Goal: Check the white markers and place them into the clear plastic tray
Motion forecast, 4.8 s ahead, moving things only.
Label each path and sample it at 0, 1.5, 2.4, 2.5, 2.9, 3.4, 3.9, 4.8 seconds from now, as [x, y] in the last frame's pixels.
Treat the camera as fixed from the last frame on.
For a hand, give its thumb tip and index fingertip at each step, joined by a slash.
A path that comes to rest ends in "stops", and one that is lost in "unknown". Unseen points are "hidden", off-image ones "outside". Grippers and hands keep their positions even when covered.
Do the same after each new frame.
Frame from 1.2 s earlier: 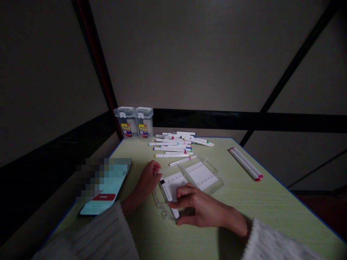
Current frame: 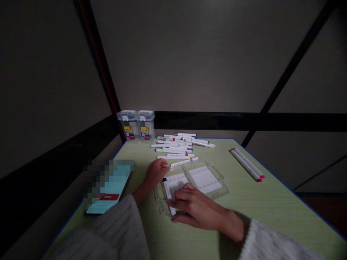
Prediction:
white marker with purple band: [184, 162] [180, 156] [190, 170] [190, 170] [188, 170] [190, 170] [195, 169] [184, 184]
left hand: [168, 168]/[168, 165] [166, 161]/[167, 163] [177, 170]/[181, 176] [177, 170]/[182, 176] [175, 165]/[177, 174] [179, 169]/[181, 175] [186, 179]/[184, 192] [175, 166]/[175, 172]
right hand: [172, 225]/[167, 207] [176, 195]/[174, 195] [206, 160]/[205, 167] [205, 160]/[206, 168] [202, 163]/[202, 170] [204, 161]/[205, 169] [193, 171]/[190, 171] [184, 179]/[180, 193]

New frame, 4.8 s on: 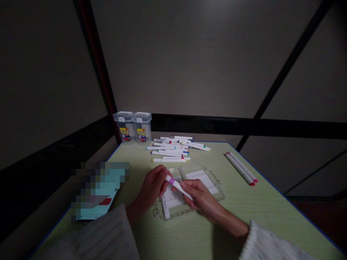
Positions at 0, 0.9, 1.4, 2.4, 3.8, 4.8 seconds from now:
white marker with purple band: [179, 188] [180, 178] [179, 177] [179, 176] [178, 174] [179, 173]
left hand: [171, 168]/[171, 176] [170, 165]/[170, 178] [168, 165]/[167, 177] [167, 166]/[167, 176] [166, 166]/[164, 171] [168, 170]/[165, 170]
right hand: [180, 182]/[176, 197] [194, 168]/[196, 174] [192, 170]/[193, 173] [192, 174]/[193, 171] [192, 169]/[193, 176] [192, 169]/[192, 175]

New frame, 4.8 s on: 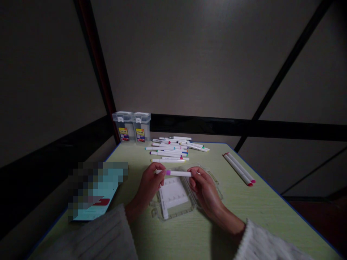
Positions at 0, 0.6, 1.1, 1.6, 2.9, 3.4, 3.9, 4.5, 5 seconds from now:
left hand: [167, 170]/[164, 170] [170, 174]/[167, 176] [166, 172]/[164, 174] [164, 165]/[165, 175] [165, 165]/[165, 173] [166, 166]/[164, 169] [165, 168]/[162, 167] [161, 165]/[164, 170] [162, 165]/[164, 171]

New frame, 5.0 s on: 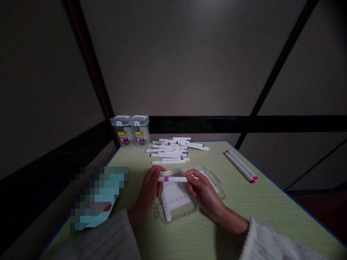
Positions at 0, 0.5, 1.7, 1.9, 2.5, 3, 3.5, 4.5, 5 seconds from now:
white marker with purple band: [178, 179] [178, 179] [178, 177] [175, 178] [167, 189] [164, 193] [167, 194] [168, 195] [169, 196]
left hand: [162, 167]/[165, 173] [163, 167]/[165, 172] [163, 167]/[161, 172] [161, 165]/[158, 171] [156, 165]/[154, 167] [158, 166]/[157, 169] [161, 170]/[163, 172] [163, 180]/[165, 176] [162, 181]/[164, 177]
right hand: [186, 175]/[187, 179] [187, 174]/[188, 179] [185, 178]/[185, 179] [182, 180]/[182, 181] [177, 211]/[166, 192] [174, 218]/[164, 201] [171, 229]/[166, 201] [171, 224]/[167, 206] [174, 230]/[167, 206]

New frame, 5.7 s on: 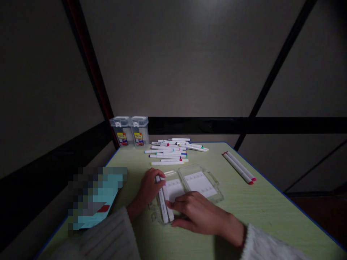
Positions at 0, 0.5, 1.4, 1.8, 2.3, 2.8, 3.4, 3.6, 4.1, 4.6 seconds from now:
left hand: [161, 182]/[163, 179] [161, 181]/[163, 178] [161, 181]/[163, 176] [161, 181]/[163, 175] [155, 169]/[156, 167] [153, 168]/[157, 162] [153, 171]/[155, 167] [153, 171]/[155, 168] [154, 171]/[156, 168] [154, 166]/[155, 165]

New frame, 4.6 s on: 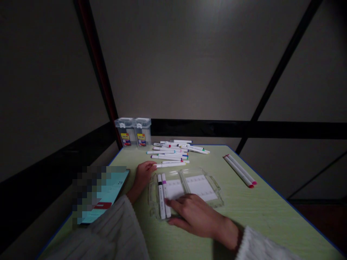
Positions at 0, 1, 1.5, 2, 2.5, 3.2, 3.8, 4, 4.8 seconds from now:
white marker with pale yellow ends: [170, 165] [167, 166] [166, 166] [166, 168] [170, 170] [179, 175] [180, 178] [180, 178] [177, 177]
left hand: [156, 166]/[157, 165] [148, 160]/[151, 163] [145, 158]/[148, 164] [146, 158]/[149, 165] [149, 159]/[149, 169] [156, 169]/[152, 184] unknown
right hand: [169, 223]/[165, 204] [168, 219]/[166, 205] [179, 187]/[177, 181] [186, 172]/[182, 174] [190, 170]/[189, 178] [203, 165]/[199, 187] [202, 166]/[199, 190] [201, 166]/[199, 191] [193, 169]/[195, 185]

